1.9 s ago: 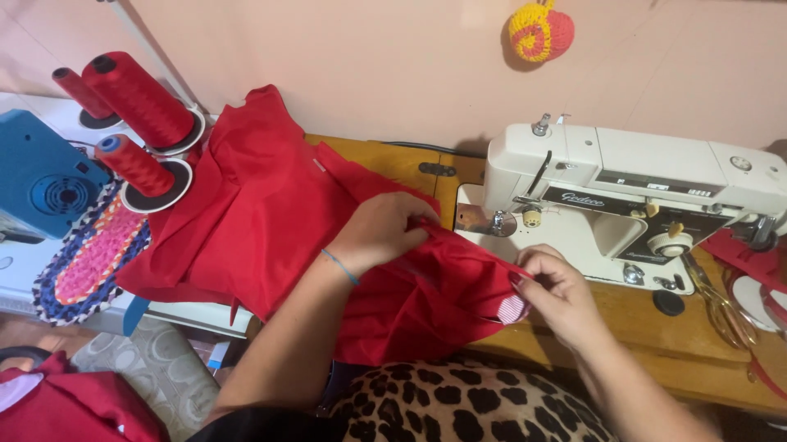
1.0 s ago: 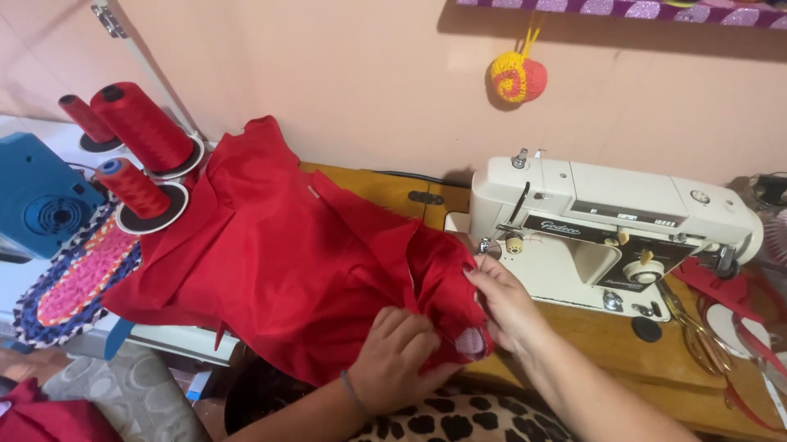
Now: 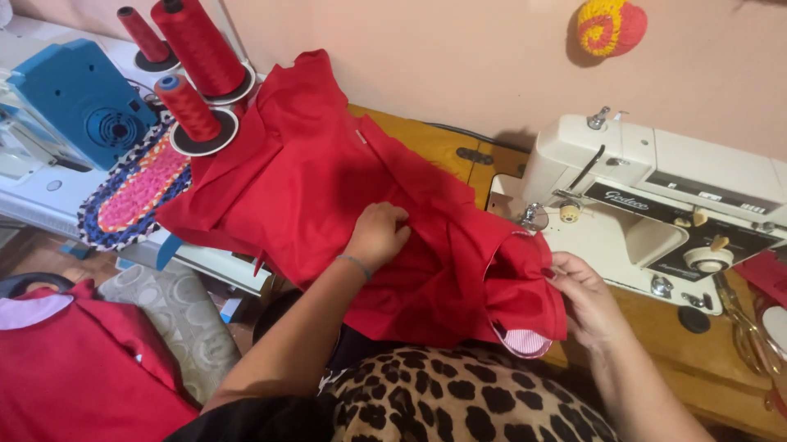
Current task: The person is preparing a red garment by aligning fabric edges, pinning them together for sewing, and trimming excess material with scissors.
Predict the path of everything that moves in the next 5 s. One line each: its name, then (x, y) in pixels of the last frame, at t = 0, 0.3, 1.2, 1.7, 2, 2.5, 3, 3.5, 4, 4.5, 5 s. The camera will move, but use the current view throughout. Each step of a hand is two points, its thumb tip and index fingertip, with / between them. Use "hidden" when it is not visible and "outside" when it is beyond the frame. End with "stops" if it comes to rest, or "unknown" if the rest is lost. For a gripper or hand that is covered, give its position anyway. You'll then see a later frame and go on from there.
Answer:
red garment with striped collar facing: (400, 252) (427, 253) (320, 307) (404, 268) (367, 294) (471, 186) (468, 258) (462, 260) (445, 234) (442, 223) (440, 228)
left hand: (411, 229)/(407, 217) (377, 179)/(393, 169) unknown
right hand: (548, 279)/(542, 263) (539, 290)/(517, 277) (351, 174)/(345, 171) (663, 185)/(648, 167) (572, 330)/(582, 306) (507, 289)/(502, 280) (530, 321)/(514, 282) (533, 369)/(526, 314) (546, 296)/(534, 283) (557, 215)/(558, 215) (549, 218)/(538, 209)

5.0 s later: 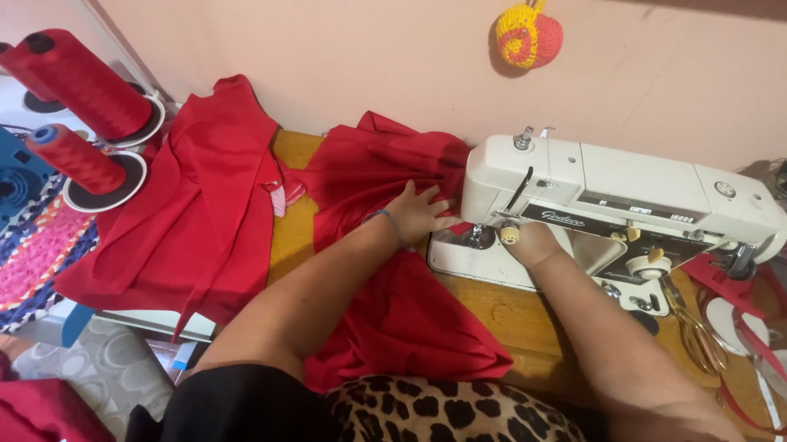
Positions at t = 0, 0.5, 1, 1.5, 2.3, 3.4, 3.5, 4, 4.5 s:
red garment with striped collar facing: (387, 252) (403, 258) (446, 287) (443, 289) (432, 285) (442, 291) (452, 292) (470, 301) (474, 298)
left hand: (423, 232)/(455, 224) (373, 250)/(362, 239) (347, 370)/(316, 380) (279, 278)/(288, 276) (391, 321)/(401, 294) (441, 325)/(425, 335) (458, 334)/(452, 346) (473, 325)/(482, 318) (473, 329)/(482, 322)
right hand: (496, 230)/(485, 221) (533, 271)/(526, 265) (557, 342)/(545, 337) (500, 311)/(508, 262) (510, 354)/(506, 298) (478, 339)/(481, 332) (484, 341)/(490, 338) (491, 339)/(488, 324) (490, 334)/(494, 321)

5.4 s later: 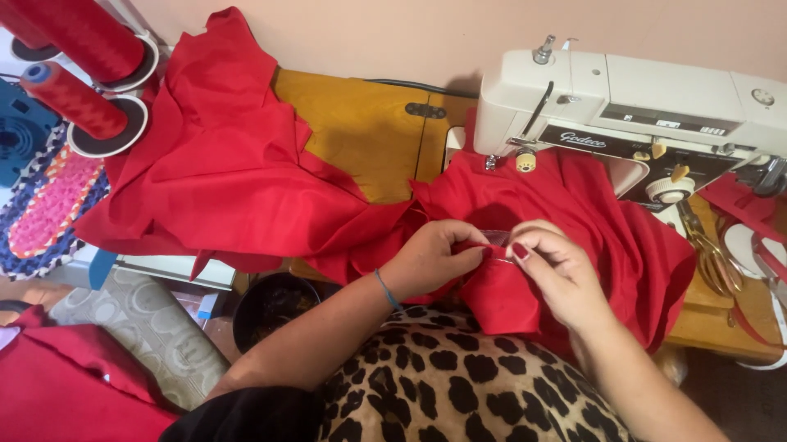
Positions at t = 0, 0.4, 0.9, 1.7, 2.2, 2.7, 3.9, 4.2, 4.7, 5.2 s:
red garment with striped collar facing: (480, 227) (481, 226) (510, 217) (492, 227) (481, 217) (495, 212) (474, 212) stops
gold-handled scissors: (705, 246) (705, 246) (705, 246) (708, 248) (724, 247) (763, 321) (560, 286) (552, 283) (541, 276) (536, 277)
left hand: (482, 253)/(493, 248) (481, 248)/(492, 247) (498, 255)/(507, 254) (474, 258)/(482, 250) (463, 254)/(449, 253) (482, 233)/(470, 235) (489, 230)/(500, 236) (492, 231)/(508, 230) (493, 228)/(509, 223) (494, 226)/(512, 222)
right hand: (515, 249)/(509, 254) (518, 253)/(510, 238) (538, 256)/(536, 253) (705, 265)/(727, 256) (746, 270)/(760, 258) (622, 248)/(637, 256) (595, 333)/(601, 287) (585, 324)/(589, 283) (564, 314)/(574, 282) (558, 314)/(565, 282)

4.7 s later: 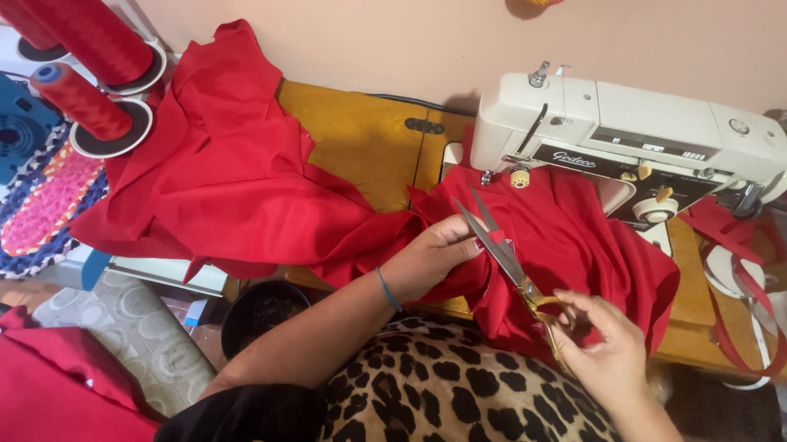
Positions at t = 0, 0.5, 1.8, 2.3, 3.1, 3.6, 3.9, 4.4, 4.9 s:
red garment with striped collar facing: (467, 227) (467, 227) (467, 228) (465, 228) (463, 226) (477, 237) (482, 238) (470, 235) (477, 232)
gold-handled scissors: (529, 291) (525, 292) (514, 283) (513, 283) (514, 282) (687, 326) (717, 331) (713, 331) (694, 296)
left hand: (484, 243)/(500, 239) (485, 241)/(503, 238) (482, 236)/(498, 237) (481, 236)/(497, 238) (478, 236)/(488, 245) (501, 307)/(496, 308) (491, 300)/(500, 296) (459, 200)/(446, 184) (446, 196)/(442, 191)
right hand: (551, 330)/(561, 298) (545, 329)/(552, 298) (529, 321)/(537, 293) (528, 319)/(537, 292) (534, 318)/(542, 295) (654, 358)/(674, 346) (690, 354)/(704, 360) (695, 351)/(705, 359) (690, 327)/(706, 327)

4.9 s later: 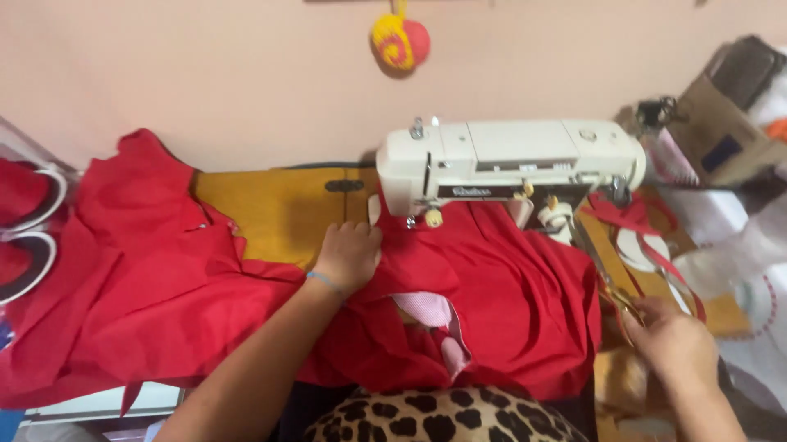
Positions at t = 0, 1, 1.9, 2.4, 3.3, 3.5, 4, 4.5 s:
gold-handled scissors: (610, 285) (580, 283) stops
left hand: (377, 248)/(372, 244) outside/(231, 427) (444, 396)/(445, 397) (426, 303)/(429, 290) (426, 308)/(432, 298) (427, 307)/(433, 298) (432, 318)/(436, 306) (423, 312)/(430, 314)
right hand: (620, 312)/(635, 308) (544, 296)/(534, 286) (455, 377)/(444, 378) (447, 303)/(440, 294) (440, 311)/(440, 299) (443, 309)/(443, 297) (445, 314)/(441, 301) (442, 324)/(439, 311)

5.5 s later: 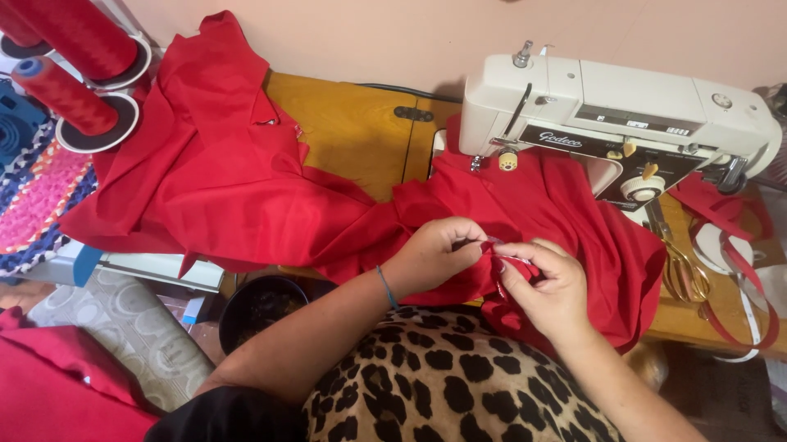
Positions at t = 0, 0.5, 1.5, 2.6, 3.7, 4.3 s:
left hand: (479, 247)/(488, 250) (485, 255)/(493, 251) (487, 253)/(501, 249) (478, 249)/(485, 255) (482, 259)/(488, 262) (490, 269)/(493, 270)
right hand: (500, 267)/(499, 253) (505, 262)/(501, 250) (504, 258)/(506, 246) (503, 273)/(491, 246) (514, 267)/(504, 253) (514, 256)/(510, 256)

